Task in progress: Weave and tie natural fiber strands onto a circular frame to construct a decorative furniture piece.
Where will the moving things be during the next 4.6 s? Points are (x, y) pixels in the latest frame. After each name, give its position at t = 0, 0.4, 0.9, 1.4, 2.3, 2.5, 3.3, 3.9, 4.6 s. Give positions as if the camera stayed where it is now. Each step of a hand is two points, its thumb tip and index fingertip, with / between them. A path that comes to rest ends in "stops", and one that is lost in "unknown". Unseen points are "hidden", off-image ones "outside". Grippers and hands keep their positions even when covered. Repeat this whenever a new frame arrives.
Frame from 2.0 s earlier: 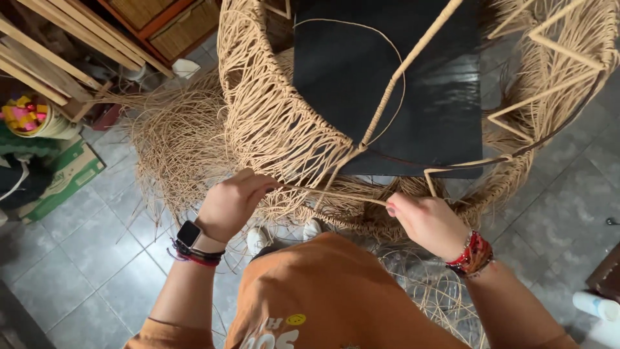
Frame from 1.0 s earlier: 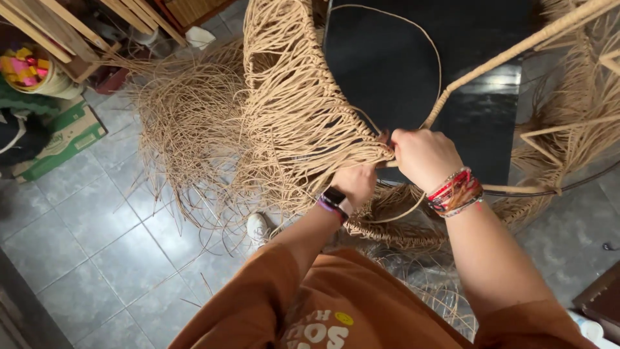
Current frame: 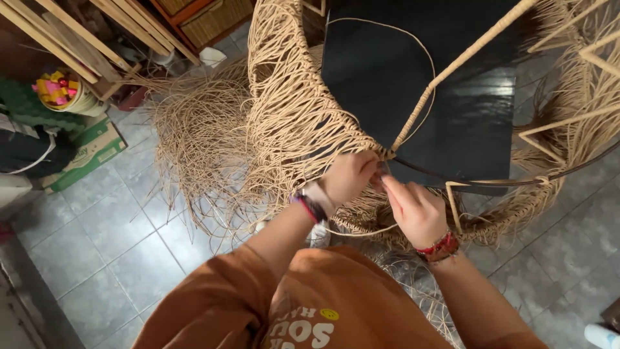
tan fiber strand: (373, 232) (383, 187) (371, 191) (365, 200) (371, 192) (378, 220) (360, 202) (358, 195) (358, 185)
left hand: (380, 168)/(378, 174) (368, 205)/(372, 191) (374, 213)/(368, 209) (362, 208)/(370, 205) (380, 203)/(381, 209) (370, 272)/(374, 276) (363, 214)/(372, 225) (349, 201)/(348, 220) (354, 199)/(352, 196)
right hand: (388, 188)/(387, 179) (389, 192)/(382, 195) (378, 190)/(373, 189) (377, 189)/(371, 182) (382, 191)/(374, 175) stops

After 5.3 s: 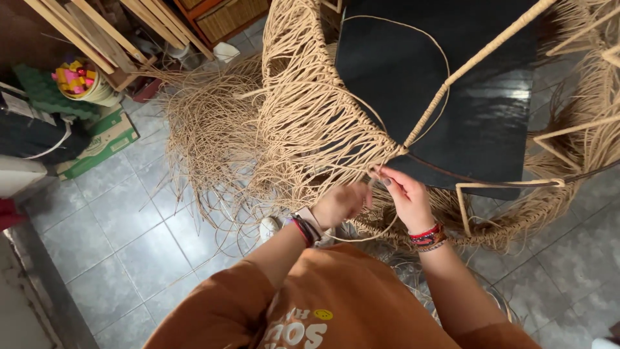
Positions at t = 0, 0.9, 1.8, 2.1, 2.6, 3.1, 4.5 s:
tan fiber strand: (370, 181) (372, 184) (386, 166) (397, 169) (394, 169) (375, 175) hidden
circular frame with woven fiber: (381, 139) (381, 139) (381, 139) (381, 139) (381, 139) (381, 139) (358, 117)
left hand: (360, 204)/(364, 207) (357, 216)/(360, 209) (360, 124)/(368, 147) (363, 68)/(368, 98) (369, 56)/(371, 81) (361, 183)/(355, 207) (309, 82)/(323, 60)
right hand: (388, 178)/(380, 168) (387, 181)/(380, 171) (392, 193)/(384, 177) (401, 196)/(391, 196) (392, 204)/(383, 210) (351, 220)/(351, 222) (368, 132)/(367, 107)

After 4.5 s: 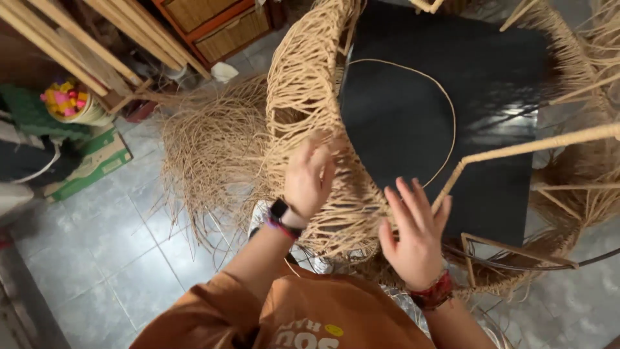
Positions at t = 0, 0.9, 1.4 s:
circular frame with woven fiber: (373, 189) (334, 137) (331, 147)
left hand: (325, 161)/(341, 143) (307, 85)/(315, 90) (310, 84)/(317, 82)
right hand: (386, 215)/(386, 192) (348, 152)/(355, 153) (340, 147)/(360, 145)

